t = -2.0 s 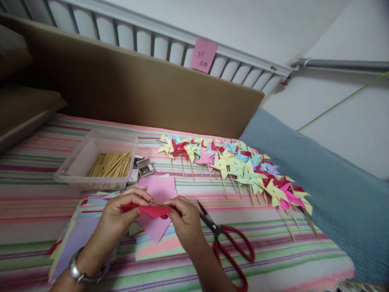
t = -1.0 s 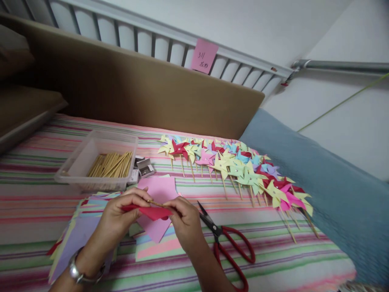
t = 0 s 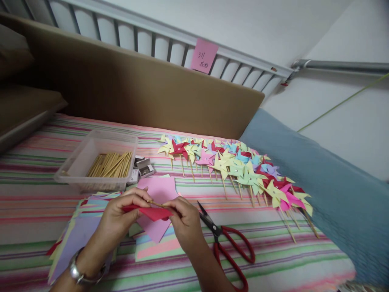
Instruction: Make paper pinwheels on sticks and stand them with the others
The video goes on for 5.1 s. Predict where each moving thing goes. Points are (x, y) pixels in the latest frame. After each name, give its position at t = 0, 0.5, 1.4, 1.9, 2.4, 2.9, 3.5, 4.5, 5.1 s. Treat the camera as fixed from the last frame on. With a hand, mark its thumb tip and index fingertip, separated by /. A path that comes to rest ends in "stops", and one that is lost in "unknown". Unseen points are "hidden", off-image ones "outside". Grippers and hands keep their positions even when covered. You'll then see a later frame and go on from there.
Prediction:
red paper pinwheel on a stick: (151, 212) (150, 212) (150, 212) (148, 212) (134, 198) (152, 171) (192, 151) (186, 158) (186, 158)
lavender paper square: (78, 239) (78, 239) (78, 239) (78, 239) (78, 239) (78, 239) (78, 239) (78, 239) (68, 276)
right hand: (167, 206)/(161, 209) (168, 207)/(161, 209) (166, 210)/(160, 212) (164, 210)/(158, 210) (167, 210)/(164, 206) (175, 201)/(175, 203) (192, 175)/(192, 177) (95, 241)/(104, 215) (109, 224)/(106, 230)

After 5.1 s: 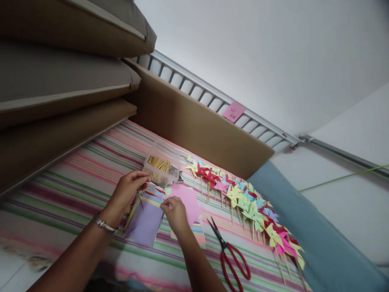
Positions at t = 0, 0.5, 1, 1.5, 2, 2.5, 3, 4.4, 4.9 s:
lavender paper square: (146, 223) (142, 225) (141, 225) (157, 219) (186, 225) (179, 204) (183, 203) (177, 211) (178, 214)
red-handled scissors: (227, 252) (227, 252) (227, 252) (227, 252) (227, 252) (226, 250) (224, 256) outside (185, 282)
left hand: (150, 176)/(149, 175) (150, 174)/(149, 172) (149, 174)/(148, 173) (160, 180)/(160, 179) (189, 219)/(184, 219) (180, 199)/(179, 198) (184, 202)/(180, 196) (177, 213)/(176, 205) (177, 215)/(176, 208)
right hand: (164, 204)/(161, 206) (146, 215)/(151, 205) (148, 217)/(151, 204) (165, 218)/(166, 220) (191, 217)/(190, 217) (225, 251)/(225, 242) (233, 276)/(227, 253) outside (181, 285)/(175, 278)

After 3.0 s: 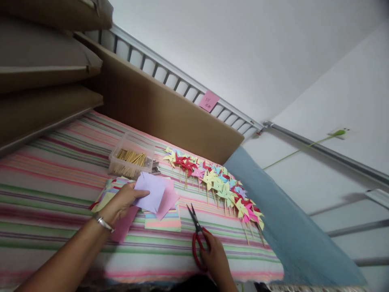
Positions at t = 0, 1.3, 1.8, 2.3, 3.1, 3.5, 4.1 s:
lavender paper square: (150, 192) (145, 201) (145, 204) (145, 204) (145, 204) (142, 200) (152, 232)
red-handled scissors: (199, 234) (158, 276) (153, 269) (154, 265) (154, 265) (156, 271) (177, 227)
left hand: (153, 191)/(151, 187) (145, 203)/(146, 196) (145, 205)/(146, 199) (146, 205)/(146, 199) (147, 206)/(147, 199) (143, 202)/(143, 196) (151, 233)/(155, 227)
right hand: (205, 250)/(201, 231) (149, 284)/(146, 281) (147, 271)/(144, 266) (146, 265)/(144, 263) (144, 267)/(144, 269) (148, 286)/(148, 269) (167, 231)/(170, 214)

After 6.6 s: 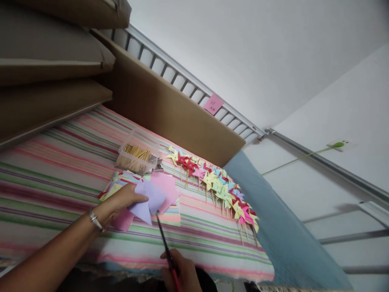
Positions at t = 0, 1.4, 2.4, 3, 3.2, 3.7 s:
lavender paper square: (148, 200) (158, 195) (151, 198) stops
red-handled scissors: (170, 261) (177, 218) (165, 254) (164, 251) (163, 251) (164, 255)
left hand: (150, 199)/(151, 196) (160, 196)/(159, 194) (153, 197)/(153, 195) stops
right hand: (163, 268)/(162, 258) (167, 217)/(171, 207) (157, 257)/(154, 254) (155, 254)/(153, 254) (153, 256)/(153, 256) (155, 264)/(153, 256)

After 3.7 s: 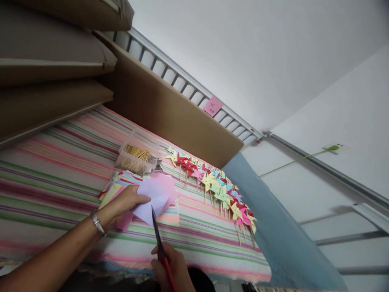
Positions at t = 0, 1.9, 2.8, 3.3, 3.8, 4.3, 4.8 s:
lavender paper square: (151, 200) (159, 196) (150, 196) (151, 198) (151, 198) (149, 196) (155, 224)
red-handled scissors: (163, 255) hidden (165, 253) (165, 253) (164, 251) (167, 257) (179, 220)
left hand: (152, 199)/(152, 196) (161, 197)/(162, 194) (153, 197)/(154, 195) (154, 200)/(155, 198) (153, 200)/(155, 198) (151, 197)/(152, 194) (157, 227)/(163, 221)

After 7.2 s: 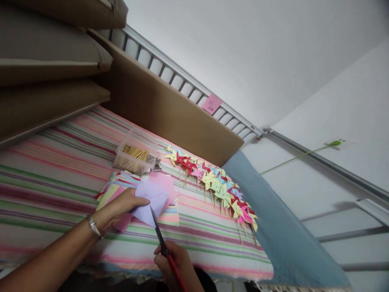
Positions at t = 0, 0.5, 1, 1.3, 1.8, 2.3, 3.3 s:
lavender paper square: (150, 202) (150, 202) (150, 202) (151, 200) (153, 198) (169, 195) (168, 183)
red-handled scissors: (166, 252) (165, 252) (166, 254) (176, 258) (205, 220) stops
left hand: (152, 201)/(149, 202) (152, 202)/(150, 202) (153, 202)/(150, 205) (152, 201)/(152, 201) (156, 201)/(156, 199) (162, 197)/(162, 202) (168, 183)/(167, 183)
right hand: (156, 257)/(157, 259) (156, 258)/(156, 261) (156, 260)/(157, 261) (175, 266)/(169, 253) (207, 225)/(204, 215) (170, 194)/(171, 182) (174, 195)/(168, 192)

